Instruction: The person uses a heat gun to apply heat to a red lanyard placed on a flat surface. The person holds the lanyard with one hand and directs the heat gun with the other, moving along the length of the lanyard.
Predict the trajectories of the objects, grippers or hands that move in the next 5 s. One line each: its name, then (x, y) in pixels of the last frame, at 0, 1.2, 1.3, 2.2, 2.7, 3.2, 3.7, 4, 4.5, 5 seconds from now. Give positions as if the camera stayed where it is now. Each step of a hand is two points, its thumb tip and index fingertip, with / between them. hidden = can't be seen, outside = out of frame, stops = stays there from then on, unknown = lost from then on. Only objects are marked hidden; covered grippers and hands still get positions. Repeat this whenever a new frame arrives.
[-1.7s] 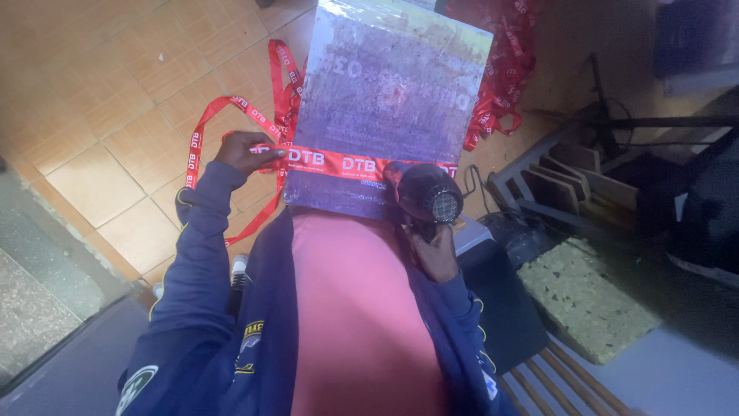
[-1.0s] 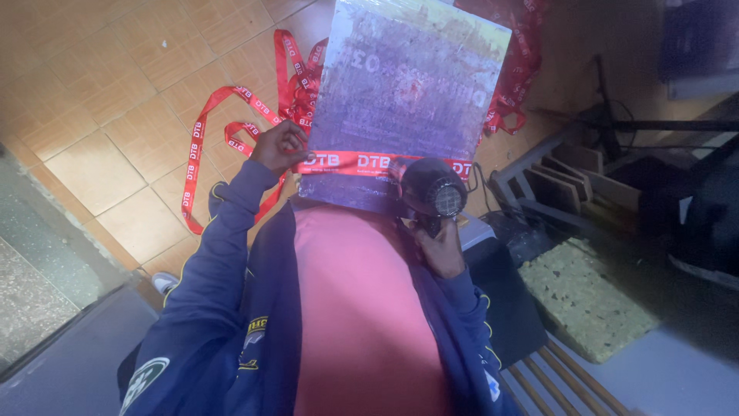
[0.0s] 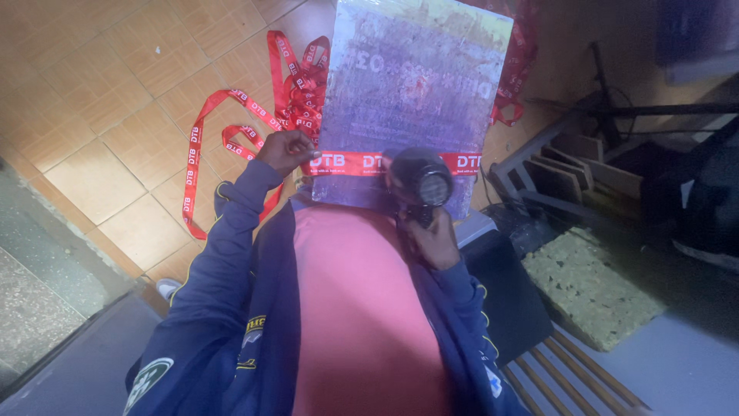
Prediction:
black heat gun: (419, 180) (440, 172) (446, 171) (421, 175) (421, 168) (432, 166) (443, 169) (439, 170) (448, 170) (432, 167)
red DTB lanyard: (371, 163) (373, 152) (373, 152) (377, 149) (375, 149) (376, 150) (376, 149) (376, 148) (376, 149) (372, 144)
left hand: (316, 154)/(315, 146) (314, 140)/(309, 123) (318, 145)/(310, 130) (321, 137)/(313, 128) (322, 134)/(315, 128) (319, 134)/(313, 126) (321, 134)/(316, 127) (320, 133)/(313, 126) (317, 130)/(312, 124) (302, 121)/(296, 115)
right hand: (402, 224)/(401, 220) (414, 207)/(416, 211) (417, 204)/(421, 206) (401, 214)/(405, 215) (395, 207)/(401, 199) (406, 200)/(411, 197) (415, 201)/(422, 205) (414, 201)/(421, 202) (423, 201)/(429, 202) (408, 200)/(415, 199)

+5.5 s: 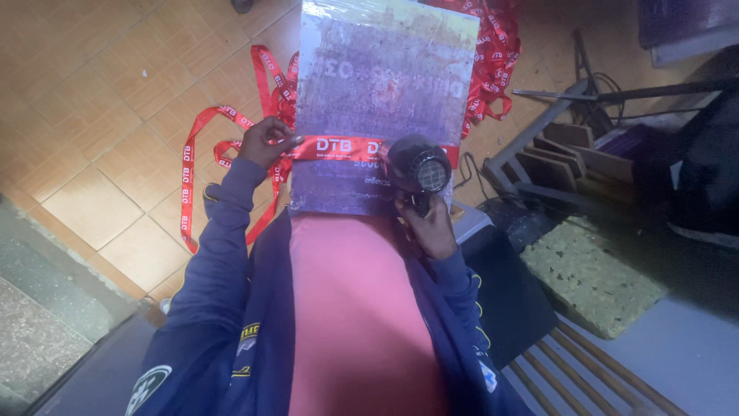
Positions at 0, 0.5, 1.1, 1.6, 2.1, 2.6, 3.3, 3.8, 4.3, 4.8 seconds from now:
black heat gun: (418, 168) (426, 166) (434, 162) (427, 162) (434, 163) (423, 164) (408, 164) (429, 156) (433, 158) (426, 158)
left hand: (299, 139)/(291, 130) (296, 136)/(286, 134) (296, 141)/(289, 136) (304, 141)/(295, 135) (290, 133)/(282, 130) (291, 133)/(281, 122) (285, 131)/(271, 130) (288, 132)/(278, 130) (287, 132)/(276, 131) (280, 126)/(269, 126)
right hand: (395, 202)/(403, 203) (403, 197)/(410, 196) (411, 193)/(418, 194) (405, 194)/(411, 194) (408, 193)/(416, 197) (402, 197)/(410, 201) (391, 194)/(398, 194) (405, 190)/(411, 190) (408, 189)/(415, 194) (401, 192)/(409, 195)

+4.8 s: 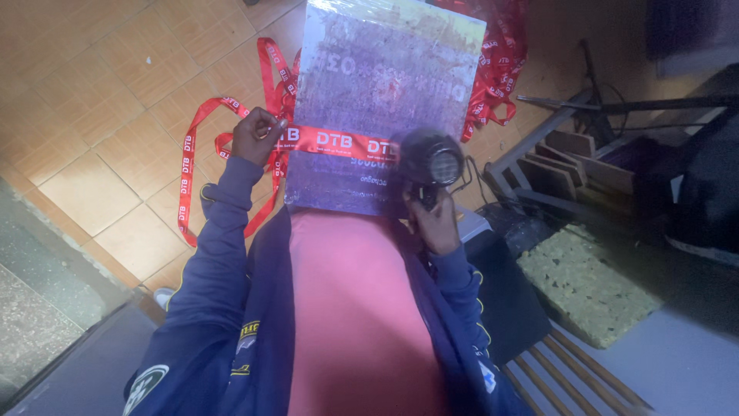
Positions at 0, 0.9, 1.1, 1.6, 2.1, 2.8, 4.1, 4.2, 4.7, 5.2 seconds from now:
black heat gun: (431, 161) (439, 167) (423, 171) (424, 170) (425, 171) (413, 168) (413, 167) (422, 167) (443, 166) (438, 155)
left hand: (285, 122)/(274, 121) (289, 123)/(278, 122) (300, 131)/(282, 121) (296, 128)/(286, 124) (292, 130)/(285, 125) (300, 135)/(289, 128) (303, 138)/(288, 126) (302, 138)/(292, 133) (291, 131)/(283, 124) (296, 131)/(287, 124)
right hand: (405, 194)/(413, 197) (415, 197)/(422, 198) (401, 203)/(410, 206) (397, 205)/(407, 209) (400, 204)/(407, 204) (391, 203)/(399, 209) (392, 204)/(399, 205) (400, 202)/(407, 203) (414, 195)/(421, 199) (411, 185)/(418, 187)

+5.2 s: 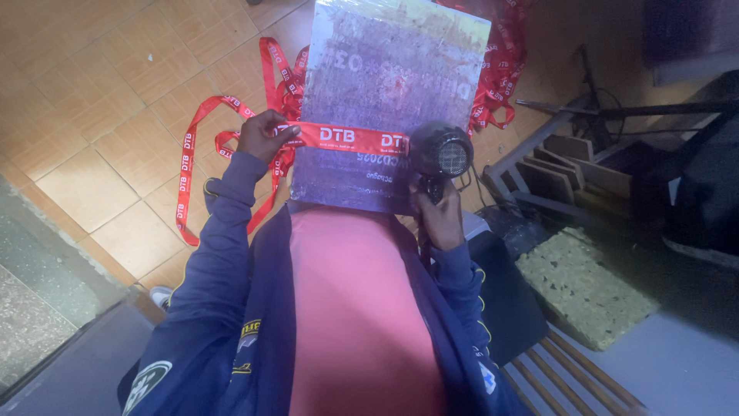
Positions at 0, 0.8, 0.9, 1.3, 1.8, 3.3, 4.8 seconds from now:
black heat gun: (439, 153) (436, 153) (427, 153) (424, 144) (415, 149) (421, 157) (412, 169)
right hand: (411, 182)/(419, 185) (409, 181)/(416, 186) (401, 186)/(411, 189) (395, 179)/(405, 182) (391, 184)/(402, 186) (397, 192)/(406, 192) (381, 207)/(382, 212)

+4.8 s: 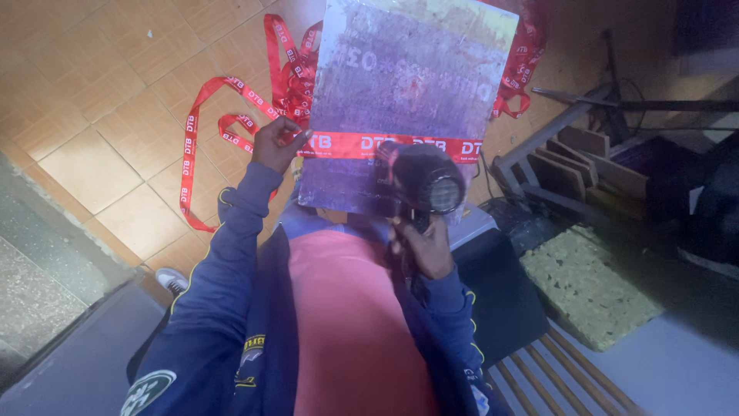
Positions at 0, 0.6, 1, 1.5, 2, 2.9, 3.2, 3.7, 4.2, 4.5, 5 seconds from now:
black heat gun: (427, 181) (415, 178) (426, 172) (424, 170) (437, 168) (403, 169) (422, 166) (436, 161) (433, 165) (406, 169) (447, 176)
left hand: (308, 132)/(300, 128) (308, 134)/(300, 130) (308, 133)/(300, 131) (308, 131)/(300, 128) (314, 135)/(301, 127) (317, 130)/(308, 126) (316, 131)/(306, 127) (316, 136)/(304, 130) (316, 136)/(305, 131) (316, 136)/(305, 134) (274, 111)/(264, 112)
right hand: (393, 220)/(393, 225) (388, 221)/(396, 236) (407, 216)/(409, 216) (400, 208)/(406, 221) (409, 205)/(418, 217) (389, 211)/(395, 206) (403, 205)/(412, 211) (411, 202)/(419, 209) (409, 205)/(417, 213) (391, 209)/(397, 215) (416, 209)/(424, 217)

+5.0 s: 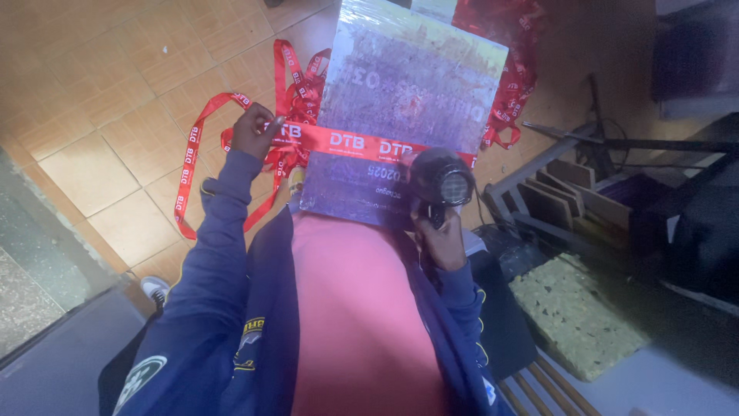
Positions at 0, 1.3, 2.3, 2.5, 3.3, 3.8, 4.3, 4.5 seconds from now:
black heat gun: (441, 181) (422, 154) (409, 157) (383, 162) (441, 165) (432, 164) (427, 160) (408, 160)
red DTB lanyard: (364, 146) (372, 144) (364, 145) (343, 139) (376, 147) (376, 149) (374, 149) (367, 146)
left hand: (280, 117)/(271, 117) (324, 129)/(307, 123) (317, 124)/(301, 118) (318, 125)/(301, 118) (321, 124)/(305, 119) stops
right hand: (411, 213)/(418, 220) (398, 191)/(404, 192) (394, 196)/(401, 183) (371, 208)/(379, 196) (418, 198)/(425, 198) (408, 198)/(415, 201) (403, 197)/(410, 199) (385, 199)/(396, 199)

